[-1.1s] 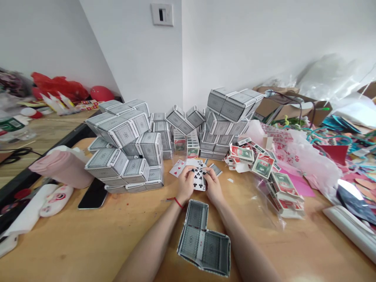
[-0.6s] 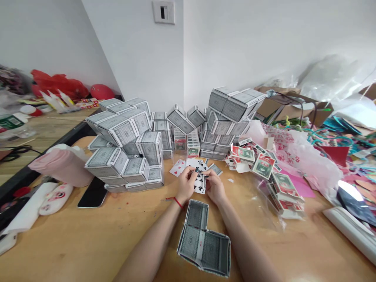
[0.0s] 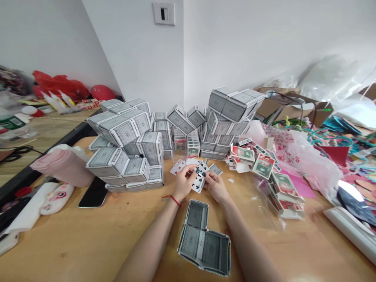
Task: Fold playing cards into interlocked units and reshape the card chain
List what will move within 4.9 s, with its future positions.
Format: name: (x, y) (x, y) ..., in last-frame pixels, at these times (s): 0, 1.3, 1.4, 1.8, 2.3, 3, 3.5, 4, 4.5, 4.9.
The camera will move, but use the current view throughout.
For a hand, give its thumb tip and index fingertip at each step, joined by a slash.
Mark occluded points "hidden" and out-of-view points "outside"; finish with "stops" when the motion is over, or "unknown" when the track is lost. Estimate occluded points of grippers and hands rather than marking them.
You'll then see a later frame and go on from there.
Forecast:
left hand: (196, 173)/(197, 168) (198, 174)/(201, 174) (198, 174)/(200, 174) (197, 174)/(199, 177) (197, 173)/(200, 174) (197, 173)/(200, 173) (198, 172)/(199, 171) (197, 173)/(199, 174) (195, 172)/(196, 173) (195, 172)/(195, 169)
right hand: (205, 176)/(205, 178) (200, 178)/(197, 181) (199, 179)/(196, 180) (198, 180)/(196, 183) (198, 178)/(197, 184) (202, 178)/(198, 183) (200, 176)/(197, 180) (201, 175)/(199, 181) (201, 180)/(197, 181) (204, 175)/(200, 175)

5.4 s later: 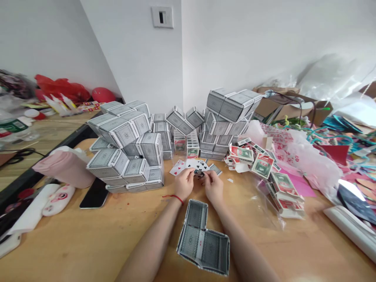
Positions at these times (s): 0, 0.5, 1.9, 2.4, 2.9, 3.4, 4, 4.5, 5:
playing cards with black clubs and grey backs: (199, 174) (199, 172) (199, 171) (200, 170) (199, 171) (202, 164) (201, 173) (199, 175) (196, 175)
right hand: (206, 175)/(203, 175) (206, 175)/(203, 171) (207, 173)/(204, 173) (207, 172)/(205, 172) (207, 172)/(205, 172) (208, 167)/(210, 169) (204, 168)/(203, 169) (200, 172)/(199, 172) (198, 175)/(197, 171)

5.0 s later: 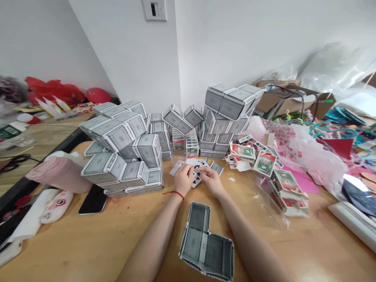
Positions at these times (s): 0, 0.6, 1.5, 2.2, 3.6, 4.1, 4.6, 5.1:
playing cards with black clubs and grey backs: (196, 175) (196, 172) (200, 168) (199, 166) (197, 169) stops
left hand: (193, 168)/(195, 172) (189, 166)/(193, 165) (193, 168)/(197, 168) (193, 166)/(191, 169) (195, 167)/(193, 166) (192, 168)/(193, 163) (191, 169)/(192, 167) (191, 169)/(193, 166)
right hand: (199, 175)/(197, 171) (199, 172)/(200, 172) (204, 169)/(208, 169) (203, 170)/(206, 170) (201, 169)/(200, 170) (201, 170)/(200, 169) (201, 171)/(198, 167) (201, 171)/(198, 166)

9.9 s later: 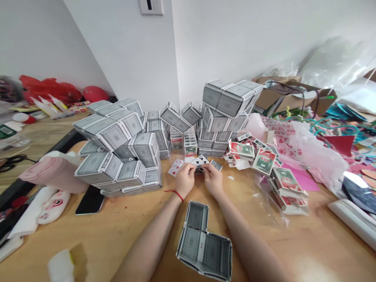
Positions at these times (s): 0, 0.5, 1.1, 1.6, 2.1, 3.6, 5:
left hand: (194, 169)/(197, 170) (196, 169)/(194, 161) (195, 168)/(194, 166) (196, 169)/(195, 166) (192, 168)/(193, 160) (201, 173)/(199, 169) (198, 175)/(200, 160)
right hand: (205, 169)/(201, 170) (206, 165)/(206, 164) (203, 168)/(205, 163) (203, 169)/(205, 160) (203, 167)/(203, 161) (209, 163)/(208, 162) (203, 167)/(204, 158)

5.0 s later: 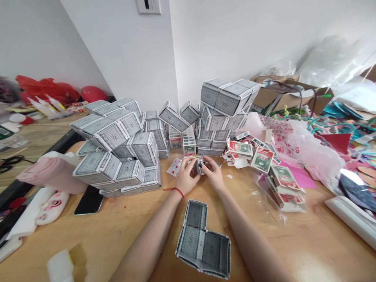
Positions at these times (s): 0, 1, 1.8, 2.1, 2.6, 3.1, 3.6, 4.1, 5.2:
right hand: (202, 166)/(203, 157) (200, 169)/(202, 161) (198, 172)/(205, 154) (205, 166)/(207, 155) (208, 167)/(208, 154) (208, 167)/(209, 152) (206, 167)/(204, 155) (206, 164)/(201, 167) (204, 165)/(199, 165)

